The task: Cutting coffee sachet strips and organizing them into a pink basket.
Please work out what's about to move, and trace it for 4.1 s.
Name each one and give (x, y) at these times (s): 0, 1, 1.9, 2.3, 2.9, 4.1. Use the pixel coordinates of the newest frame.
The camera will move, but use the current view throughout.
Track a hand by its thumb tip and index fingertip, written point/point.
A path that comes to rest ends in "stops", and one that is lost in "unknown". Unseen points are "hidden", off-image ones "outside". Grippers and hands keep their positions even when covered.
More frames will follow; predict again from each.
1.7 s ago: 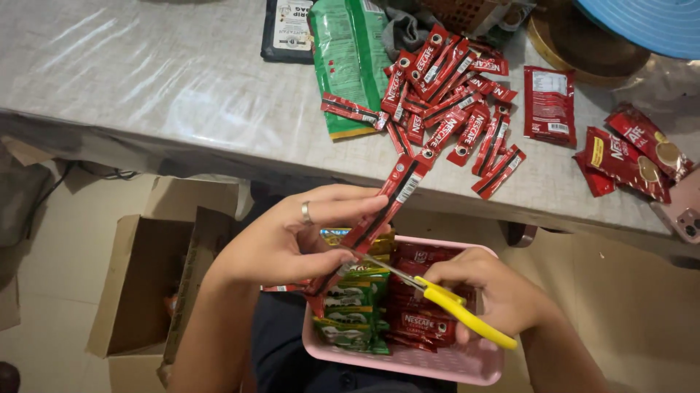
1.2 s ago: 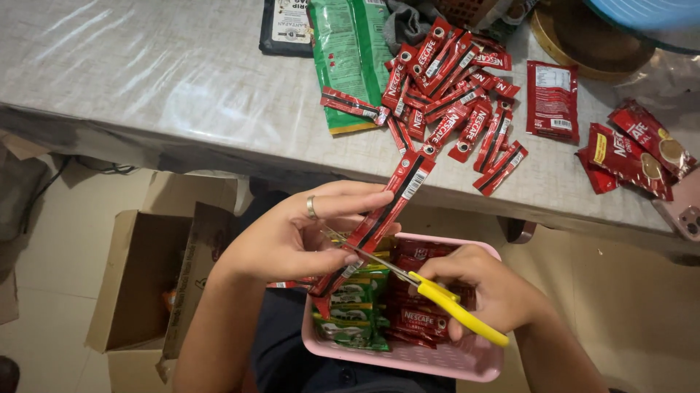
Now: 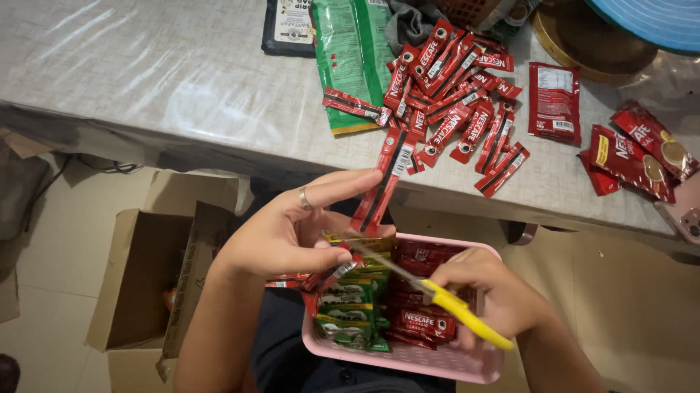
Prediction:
yellow-handled scissors: (435, 293) (550, 74) (541, 153) (442, 186) (488, 178) (471, 283)
red coffee sachet strip: (323, 279) (334, 268) (358, 242) (339, 208) (356, 208) (349, 235)
red coffee stick sachet: (385, 181) (503, 99) hidden hidden hidden hidden
left hand: (340, 256)/(375, 180) (361, 237)/(366, 163) (374, 251)/(371, 240) (353, 202)/(334, 217) (352, 200)/(344, 202) (352, 245)/(374, 199)
right hand: (446, 341)/(433, 295) (498, 113)/(517, 86) (473, 218)/(480, 162) (401, 228)/(435, 179) (419, 228)/(436, 159) (506, 336)/(457, 288)

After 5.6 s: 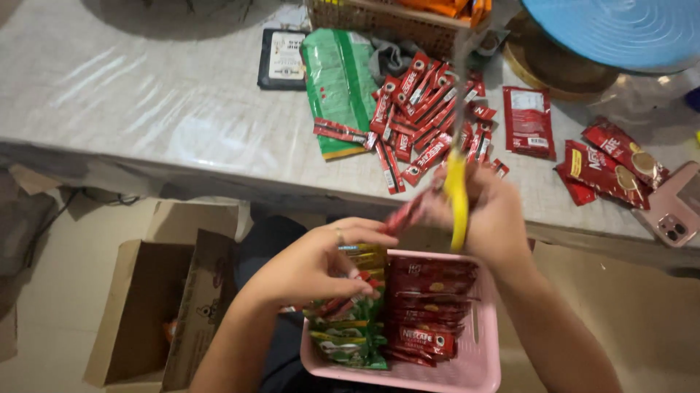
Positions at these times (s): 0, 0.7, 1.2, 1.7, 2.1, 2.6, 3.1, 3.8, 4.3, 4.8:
yellow-handled scissors: (455, 169) (412, 201) (401, 201) (472, 165) (490, 214) (441, 290) (425, 288) (428, 287) (428, 290) (483, 199)
red coffee sachet strip: (341, 299) (340, 272) (346, 271) (363, 245) (344, 251) (344, 244) (355, 250) (357, 250) (357, 251) (330, 314)
left hand: (367, 291)/(394, 250) (371, 257)/(370, 168) (374, 261)/(369, 174) (344, 270)/(372, 251) (337, 280)/(369, 225) (340, 270)/(362, 202) (343, 282)/(373, 216) (347, 282)/(378, 218) (347, 284)/(377, 219) (355, 301)/(393, 248)
right hand: (438, 192)/(444, 171) (386, 246)/(390, 211) (388, 254)/(386, 227) (435, 202)/(442, 175) (495, 266)/(467, 232) (481, 343)/(453, 311) (455, 345)/(438, 306) (455, 343)/(438, 306) (445, 345)/(440, 308) (440, 248)/(448, 209)

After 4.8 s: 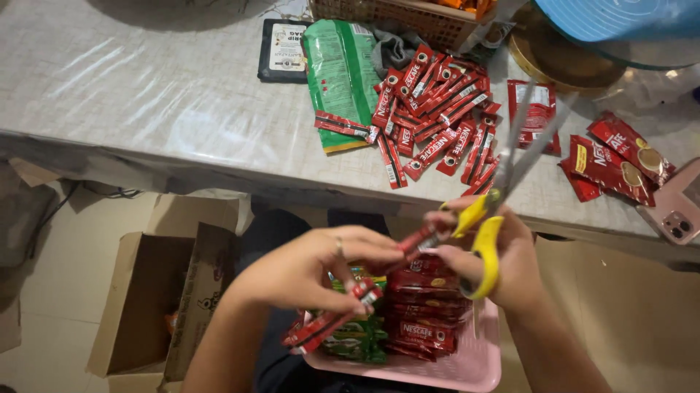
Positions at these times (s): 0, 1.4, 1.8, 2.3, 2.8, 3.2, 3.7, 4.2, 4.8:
yellow-handled scissors: (489, 203) (470, 170) (470, 249) (426, 295) (424, 291) (426, 289) (432, 295) (427, 230) (401, 245)
red coffee sachet strip: (334, 318) (372, 238) (335, 219) (363, 238) (362, 240) (363, 240) (359, 238) (356, 249) (352, 261)
red coffee stick sachet: (416, 242) (405, 56) stops
left hand: (359, 305)/(398, 251) (357, 267)/(387, 241) (334, 246)/(350, 193) (357, 264)/(378, 212) (356, 270)/(380, 218) (356, 269)/(381, 217) (350, 268)/(374, 213) (361, 299)/(391, 267) (362, 266)/(324, 178)
right hand: (445, 253)/(453, 213) (430, 204)/(448, 177) (481, 301)/(455, 266) (439, 353)/(426, 313) (431, 352)/(427, 310) (436, 346)/(430, 306) (442, 348)/(439, 316) (413, 248)/(423, 221) (386, 266)/(401, 234)

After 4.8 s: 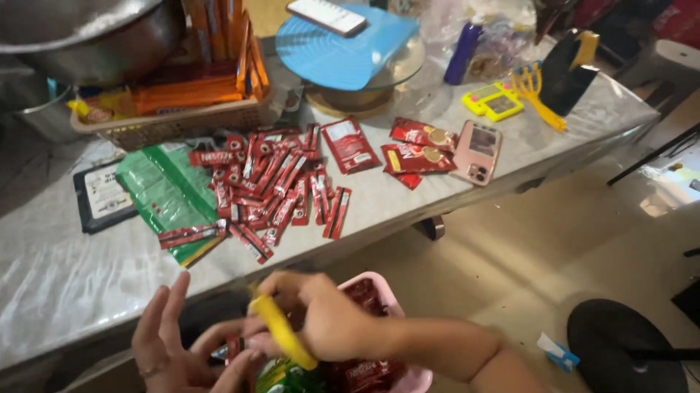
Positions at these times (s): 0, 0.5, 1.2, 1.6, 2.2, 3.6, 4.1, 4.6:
yellow-handled scissors: (266, 309) (326, 219) (382, 318) (383, 314) (375, 315) (375, 283) (124, 208) (276, 162)
pink basket of sachets: (341, 349) (341, 349) (341, 349) (341, 349) (341, 349) outside outside outside
red coffee sachet strip: (233, 349) (272, 305) (252, 305) (243, 307) (261, 318) hidden outside outside
left hand: (248, 347)/(165, 293) (256, 358)/(262, 345) (253, 329)/(258, 275) (241, 332)/(245, 278) (268, 342)/(274, 289) outside outside (37, 67)/(73, 72)
right hand: (259, 336)/(262, 300) (300, 270)/(310, 237) (398, 369)/(381, 340) (400, 358)/(380, 330) (392, 365)/(371, 328) (340, 346)/(340, 302) (63, 222)/(92, 190) (247, 123)/(259, 108)

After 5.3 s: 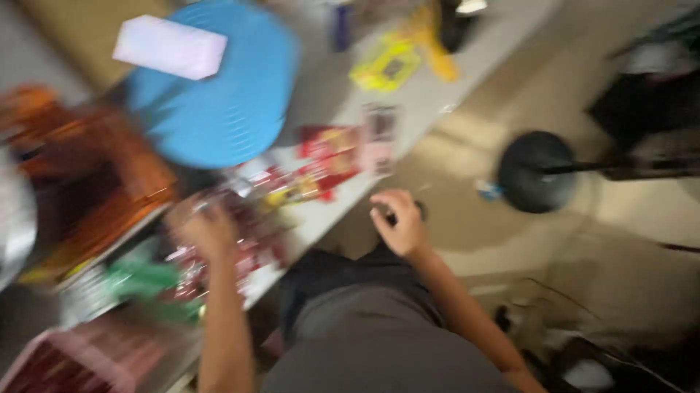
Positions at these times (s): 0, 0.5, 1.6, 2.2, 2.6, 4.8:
left hand: (215, 199)/(200, 197) (478, 169)/(485, 154) (565, 113)/(559, 105) (513, 250)/(495, 259) (436, 234)/(416, 238) unknown
right hand: (375, 212)/(376, 200) (558, 128)/(562, 111) (572, 32)/(564, 36) (543, 169)/(534, 171) (433, 184)/(428, 184) (302, 181)/(304, 171)

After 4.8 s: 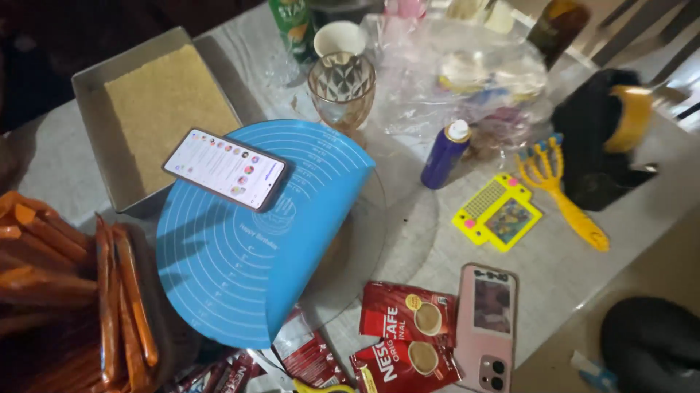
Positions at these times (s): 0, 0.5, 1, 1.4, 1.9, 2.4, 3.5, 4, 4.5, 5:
yellow-handled scissors: (306, 385) (306, 385) (306, 385) (319, 347) (337, 367) outside outside outside outside outside
right hand: (365, 313)/(366, 297) outside outside outside outside outside outside outside outside outside

